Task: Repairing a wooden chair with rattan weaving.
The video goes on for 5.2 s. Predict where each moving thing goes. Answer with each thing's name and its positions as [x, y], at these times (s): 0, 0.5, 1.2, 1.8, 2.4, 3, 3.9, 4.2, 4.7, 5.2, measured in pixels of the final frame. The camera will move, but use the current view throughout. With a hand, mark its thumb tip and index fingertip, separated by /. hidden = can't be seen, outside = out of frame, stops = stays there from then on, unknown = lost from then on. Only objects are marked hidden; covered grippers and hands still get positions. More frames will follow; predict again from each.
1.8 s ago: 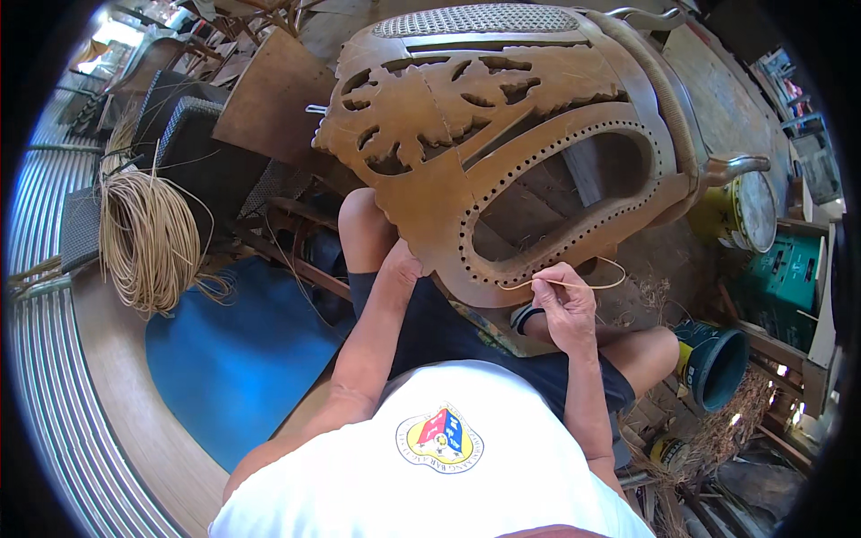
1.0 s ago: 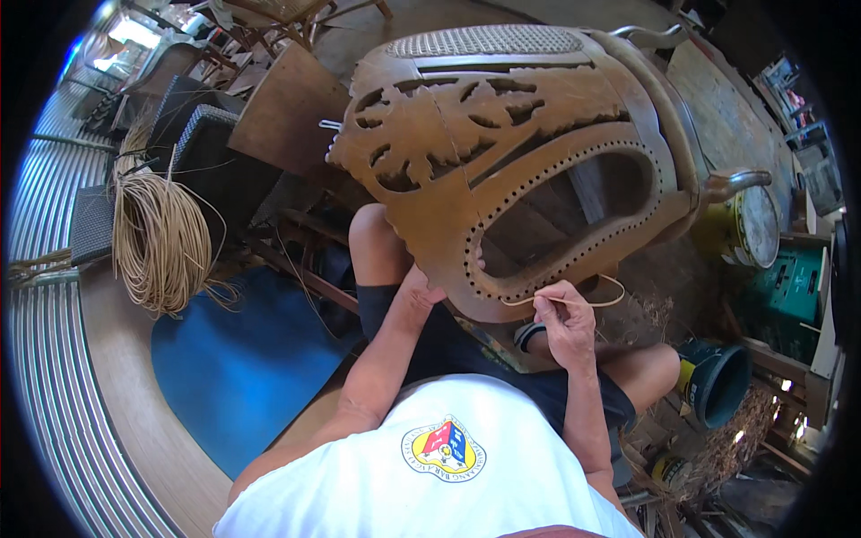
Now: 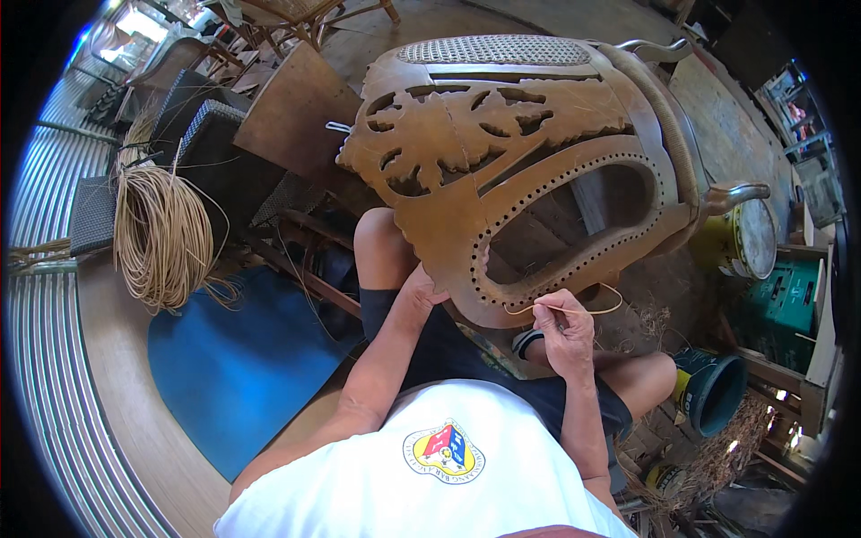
thin rattan strand: [579, 312] [577, 309] [567, 301] [547, 243] [545, 308] [533, 323] [528, 303] [523, 330] stops
left hand: [461, 239]/[481, 239] [463, 229]/[482, 222] [457, 231]/[473, 219] [454, 250]/[475, 240] [478, 262]/[489, 253] [490, 266]/[496, 253] [486, 342]/[499, 332] [497, 291]/[496, 285] [490, 310]/[493, 306] [491, 312]/[495, 309]
right hand: [537, 307]/[536, 305] [534, 303]/[535, 300] [517, 287]/[522, 278] [490, 252]/[494, 249] [500, 286]/[500, 279] [510, 328]/[513, 312] [516, 309]/[514, 295] [505, 331]/[506, 321] unknown

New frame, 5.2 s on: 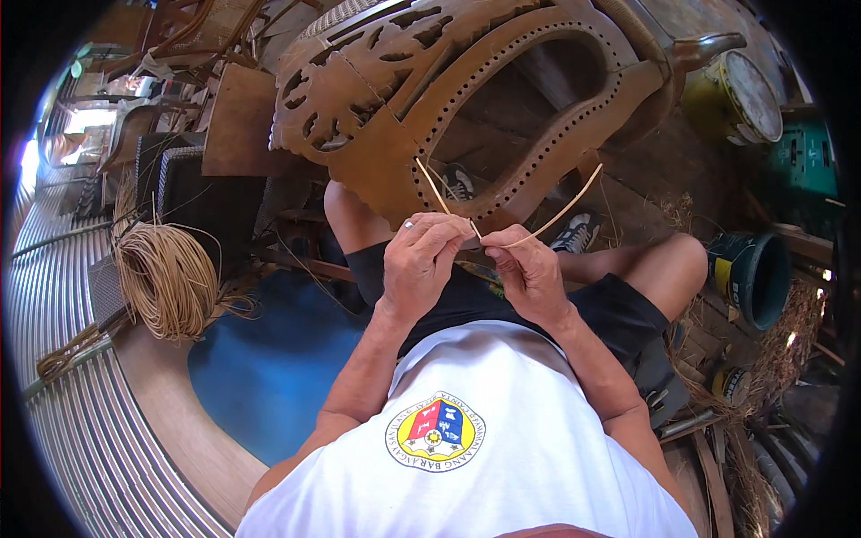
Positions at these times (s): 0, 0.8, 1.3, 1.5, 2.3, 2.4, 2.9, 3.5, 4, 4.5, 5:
thin rattan strand: [509, 246] [508, 252] [510, 263] [507, 257] [533, 264] [537, 264] [527, 249] [526, 254] [535, 242] [524, 259] [530, 253]
left hand: [463, 234]/[464, 229] [466, 227]/[462, 214] [470, 221]/[465, 218] [465, 225]/[458, 219] [455, 207]/[476, 198] [462, 208]/[480, 200] [447, 193]/[459, 187] [447, 200]/[460, 191] [451, 201]/[464, 193] [442, 189]/[449, 185] [445, 196]/[462, 184]
right hand: [495, 253]/[486, 242] [492, 260]/[486, 248] [494, 264]/[492, 257] [499, 262]/[497, 256] [510, 262]/[506, 254] [510, 261]/[506, 253] [500, 252]/[497, 247] [503, 256]/[506, 255] [513, 251]/[509, 250] [506, 263]/[506, 263] [512, 258]/[512, 258]

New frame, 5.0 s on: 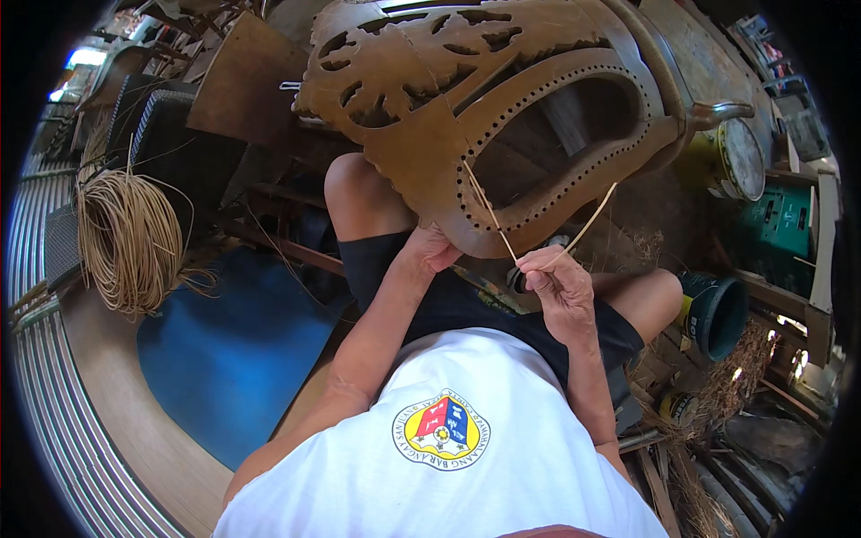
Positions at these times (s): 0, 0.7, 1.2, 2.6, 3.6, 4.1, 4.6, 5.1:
thin rattan strand: [541, 269] [534, 278] [532, 279] [530, 277] [520, 282] [527, 285] [532, 284] [532, 280]
left hand: [464, 199]/[478, 190] [459, 190]/[472, 187] [454, 195]/[468, 192] [466, 213]/[479, 204] [477, 206]/[483, 201] [450, 208]/[476, 193] [445, 181]/[479, 186] [443, 163]/[480, 198]
right hand: [527, 271]/[527, 271] [519, 281]/[518, 275] [521, 281]/[520, 275] [520, 283]/[519, 278] [516, 282]/[515, 279] [516, 287]/[515, 279] [523, 286]/[521, 279] [523, 283]/[522, 275]

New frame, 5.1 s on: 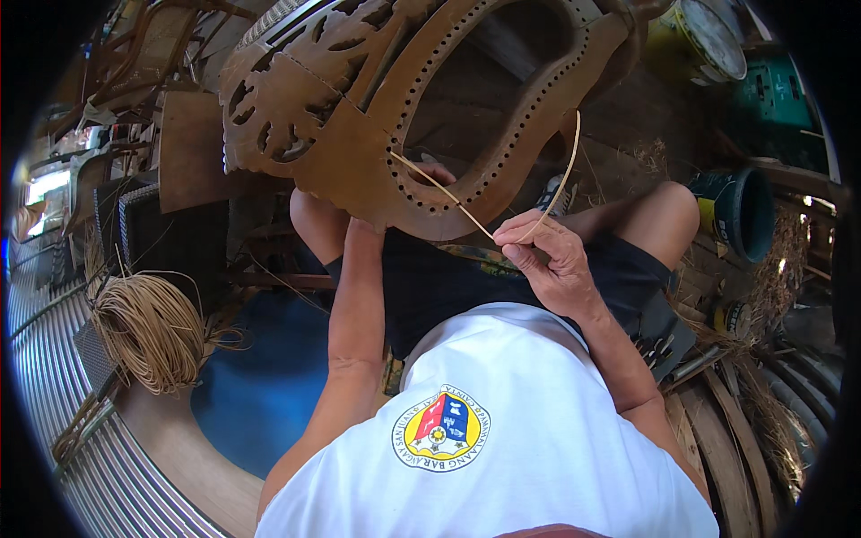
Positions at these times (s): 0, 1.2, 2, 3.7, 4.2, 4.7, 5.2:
thin rattan strand: [519, 241] [522, 238] [521, 240] [495, 191] [497, 196] [491, 186] [484, 177]
left hand: [390, 155]/[445, 172] [447, 184]/[458, 163] [408, 155]/[447, 163] [437, 222]/[443, 208] [447, 231]/[456, 221] [433, 211]/[422, 193] [435, 204]/[428, 190]
right hand: [504, 251]/[499, 243] [510, 248]/[505, 240] [507, 252]/[503, 238] [478, 208]/[473, 204] [473, 194]/[470, 191] [469, 191]/[460, 187] [470, 189]/[456, 190]

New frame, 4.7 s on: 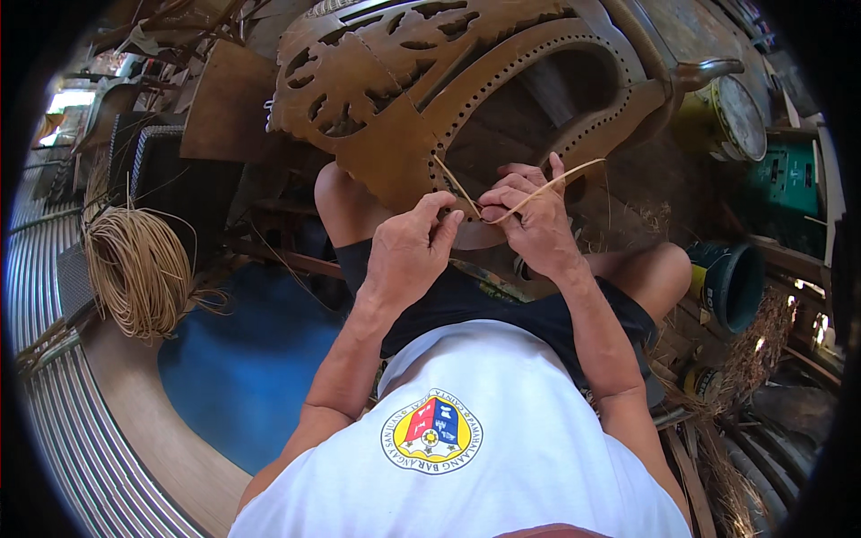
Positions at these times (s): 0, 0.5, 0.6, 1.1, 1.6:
thin rattan strand: [514, 210] [509, 201] [510, 199] [515, 210] [530, 233]
left hand: [456, 220]/[449, 201] [459, 215]/[455, 200] [463, 213]/[461, 202] [454, 223]/[475, 213] [451, 234]/[470, 226]
right hand: [491, 211]/[484, 205] [492, 209]/[481, 206] [491, 208]/[481, 206] [495, 214]/[491, 203] [513, 256]/[504, 229]

